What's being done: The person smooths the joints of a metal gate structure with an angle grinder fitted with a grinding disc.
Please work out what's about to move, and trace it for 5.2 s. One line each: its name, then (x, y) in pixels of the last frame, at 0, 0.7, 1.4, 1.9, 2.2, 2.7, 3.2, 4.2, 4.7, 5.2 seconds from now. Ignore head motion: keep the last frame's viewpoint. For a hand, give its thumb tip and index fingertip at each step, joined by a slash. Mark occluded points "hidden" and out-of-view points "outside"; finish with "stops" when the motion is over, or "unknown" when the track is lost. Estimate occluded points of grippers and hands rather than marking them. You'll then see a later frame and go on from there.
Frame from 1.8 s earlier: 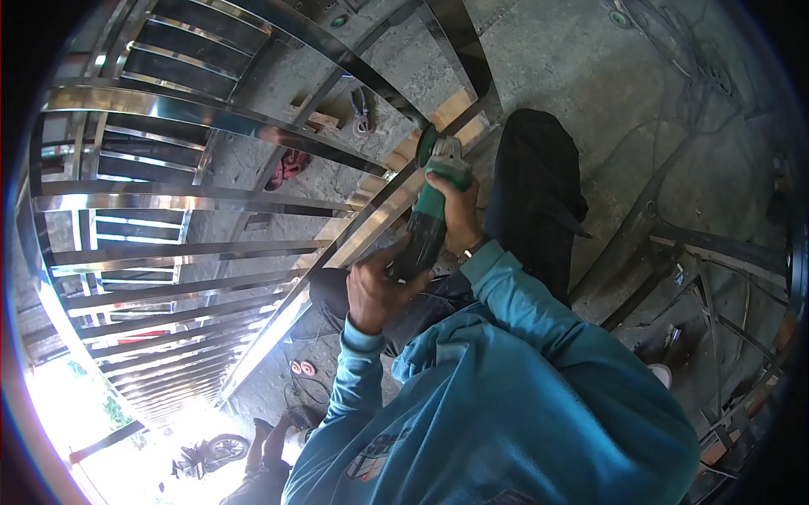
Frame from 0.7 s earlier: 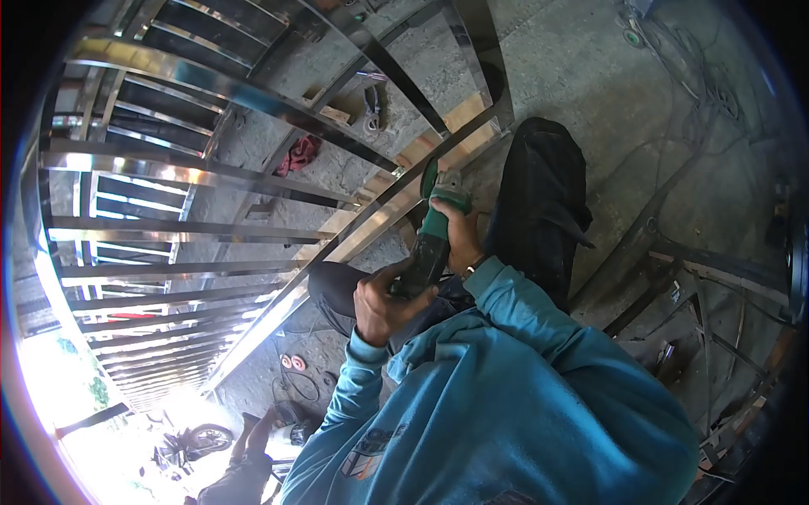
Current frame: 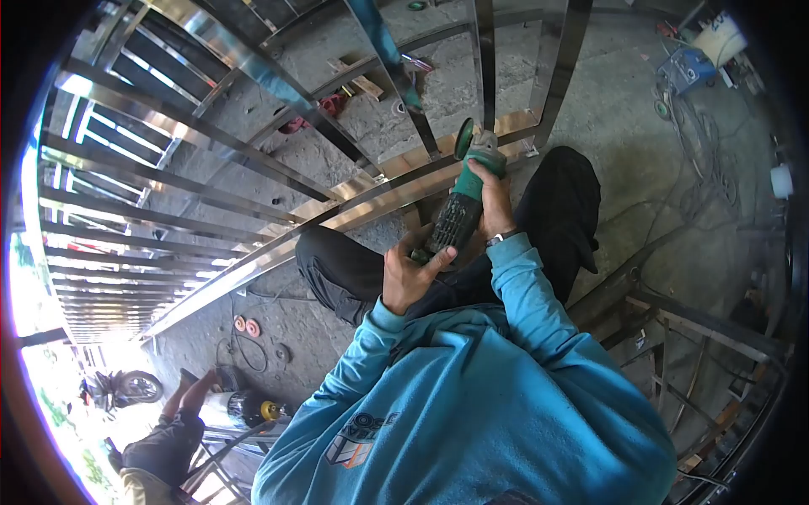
green and black angle grinder: (465, 193) (476, 193) (482, 186) (491, 208) (496, 222) (487, 229) stops
small green polishing compound block: hidden (455, 257) (448, 252) (443, 249) (441, 247) (435, 187) (436, 187) (437, 192) (436, 200) (444, 193)
left hand: (453, 252)/(429, 230) (482, 258)/(459, 221) (516, 257)/(480, 209) (501, 294)/(488, 239) (442, 240)/(440, 229) (449, 181)/(441, 176) (449, 181)/(441, 178) (451, 188)/(441, 185) (449, 197)/(436, 191) (454, 192)/(441, 182)
right hand: (469, 162)/(480, 159) (470, 161)/(463, 174) (474, 155)/(469, 172) (493, 188)/(481, 202) (488, 203)/(489, 194) (471, 214)/(494, 190) stops

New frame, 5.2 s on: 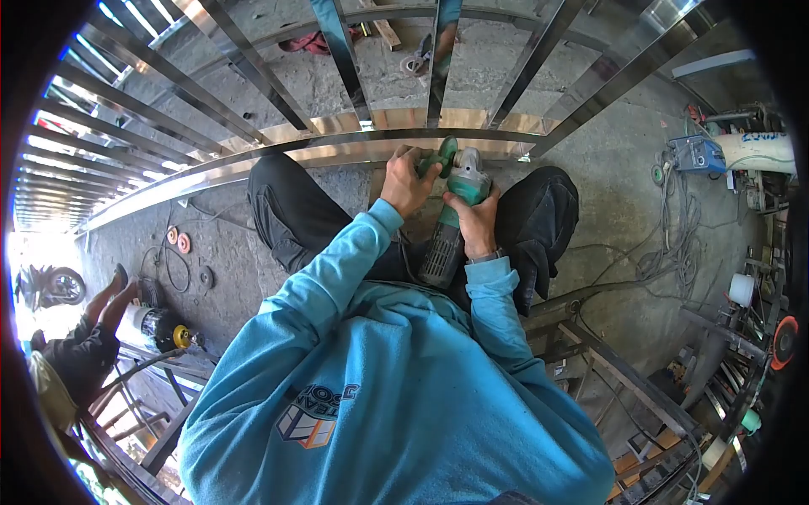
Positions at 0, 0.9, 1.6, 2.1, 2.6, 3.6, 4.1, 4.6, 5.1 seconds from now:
green and black angle grinder: (454, 213) (479, 208) (478, 192) (482, 170) (472, 162) (471, 165) (467, 166) (466, 171) (467, 160)
small green polishing compound block: (427, 164) (441, 282) (446, 238) (448, 227) (449, 217) (453, 222) (444, 217) (441, 220) (439, 209)
left hand: (438, 166)/(428, 152) (451, 294)/(463, 264) (470, 287)/(461, 238) (458, 211)/(456, 211) (474, 224)/(453, 191) (482, 232)/(453, 179) (472, 229)/(448, 181) (466, 234)/(447, 183) (465, 222)/(449, 174)
right hand: (445, 194)/(480, 176) (496, 188)/(473, 190) (493, 168)/(476, 173) (487, 137)/(465, 150) (475, 128)/(464, 142) (475, 133)/(461, 148) (473, 133)/(457, 147) (472, 138)/(457, 152) (468, 126)/(460, 138)

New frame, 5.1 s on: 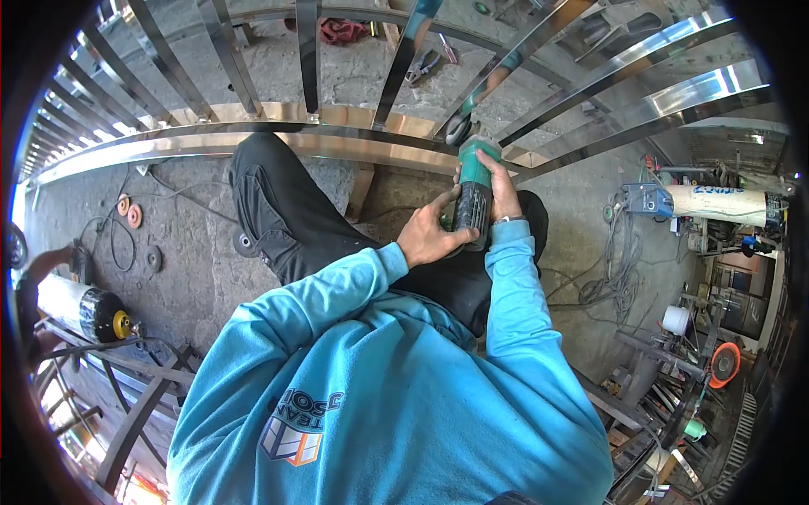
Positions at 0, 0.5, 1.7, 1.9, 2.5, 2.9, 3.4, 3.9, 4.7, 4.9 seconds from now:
green and black angle grinder: (475, 181) (474, 179) (462, 190) (456, 190) (392, 177) (389, 174) (389, 184) (425, 192) (448, 184) (444, 182)
small green polishing compound block: (445, 221) (443, 218) (423, 222) (413, 216) (322, 194) (314, 191) (320, 237) (385, 211) (432, 216) (430, 213)
left hand: (473, 237)/(456, 190) (469, 232)/(453, 187) (456, 243)/(437, 198) (444, 238)/(431, 198) (370, 204)/(343, 167) (358, 206)/(337, 166) (367, 250)/(337, 211) (415, 212)/(397, 176) (470, 227)/(425, 167) (464, 226)/(422, 168)
right hand: (480, 150)/(466, 159) (480, 148)/(467, 156) (474, 162)/(456, 167) (467, 165)/(451, 169) (425, 154)/(411, 156) (419, 154)/(405, 154) (398, 161)/(407, 158) (409, 178)/(450, 138) (436, 178)/(459, 126) (433, 176)/(456, 125)

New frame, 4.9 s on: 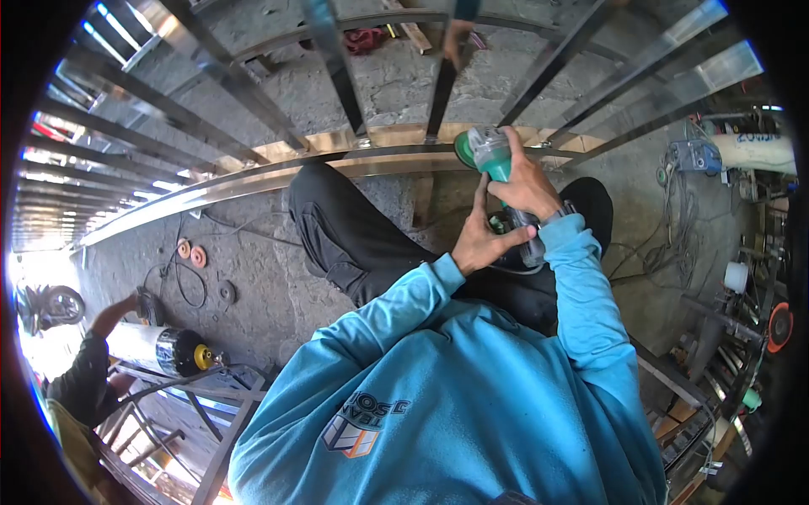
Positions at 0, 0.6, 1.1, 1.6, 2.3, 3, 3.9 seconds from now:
green and black angle grinder: (506, 189) (509, 189) (519, 208) (492, 178) (491, 177) (502, 202) (491, 179)
small green polishing compound block: (498, 223) (501, 228) (512, 257) (484, 213) (479, 210) (486, 244) (479, 211)
left hand: (532, 234)/(482, 177) (536, 244)/(487, 180) (546, 277)/(502, 206) (520, 232)/(475, 165) (515, 229)/(481, 167) (524, 262)/(487, 196) (511, 225)/(479, 173)
right hand: (494, 184)/(506, 128) (497, 187)/(513, 132) (512, 214)/(526, 154) (484, 179)/(495, 120) (479, 181)/(492, 118) (485, 217)/(505, 148) (477, 179)/(491, 124)

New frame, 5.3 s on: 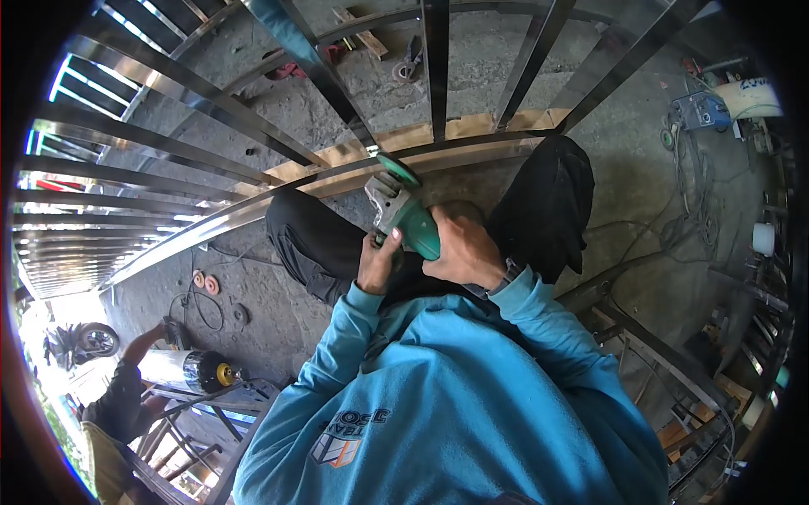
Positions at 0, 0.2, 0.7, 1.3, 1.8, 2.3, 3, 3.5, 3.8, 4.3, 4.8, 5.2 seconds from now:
green and black angle grinder: (421, 231) (414, 237) (407, 228) (414, 222) (432, 208) (422, 198) (413, 191) (414, 193) (418, 194) (417, 206) (415, 193) (416, 186)
small green polishing compound block: (379, 241) (382, 251) (380, 247) (401, 290) (414, 289) (417, 265) (413, 262) (414, 264) (420, 266) (414, 279) (417, 265) (416, 257)
left hand: (395, 228)/(399, 237) (406, 241)/(407, 233) (414, 235)/(401, 216) (425, 286)/(416, 265) (448, 293)/(435, 265) (448, 276)/(417, 249) (441, 268)/(410, 237) (442, 269)/(409, 239) (446, 270)/(414, 241) (443, 285)/(405, 233) (446, 270)/(408, 223) (444, 259)/(406, 218)
right hand: (430, 259)/(435, 215) (426, 269)/(431, 226) (428, 264)/(432, 210) (407, 246)/(412, 204) (448, 214)/(415, 195) (415, 182)/(417, 184) (407, 174)/(412, 181) (405, 175)/(414, 178) (408, 178)/(416, 181) (411, 189)/(420, 186) (404, 174)/(412, 178) (403, 166)/(413, 168)

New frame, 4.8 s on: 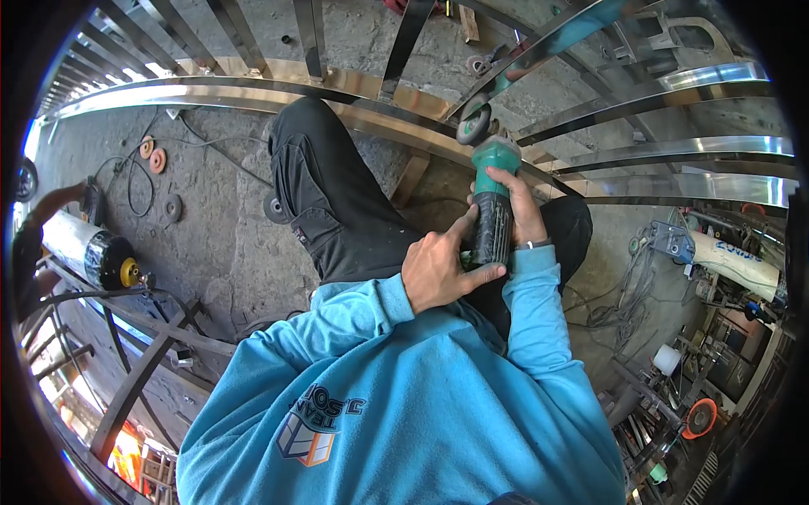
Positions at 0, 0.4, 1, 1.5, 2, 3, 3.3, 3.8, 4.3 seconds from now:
green and black angle grinder: (493, 189) (494, 184) (492, 195) (498, 198) (492, 183) (484, 187) (484, 205) (461, 204) (433, 169)
small green polishing compound block: (465, 256) (467, 248) (463, 260) (464, 262) (457, 246) (446, 245) (437, 258) (414, 283) (387, 243)
left hand: (501, 275)/(470, 211) (500, 264)/(470, 205) (494, 279)/(467, 222) (498, 286)/(477, 220) (489, 263)/(465, 201) (481, 269)/(459, 200) (472, 286)/(456, 213) (447, 300)/(431, 233) (416, 253)/(406, 196)
right hand: (492, 167)/(482, 171) (491, 159)/(484, 162) (489, 176)/(481, 177) (498, 179)/(489, 180) (488, 162)/(482, 165) (481, 169)/(483, 165) (482, 186)/(495, 174) (448, 202)/(498, 155) (418, 167)/(463, 107)

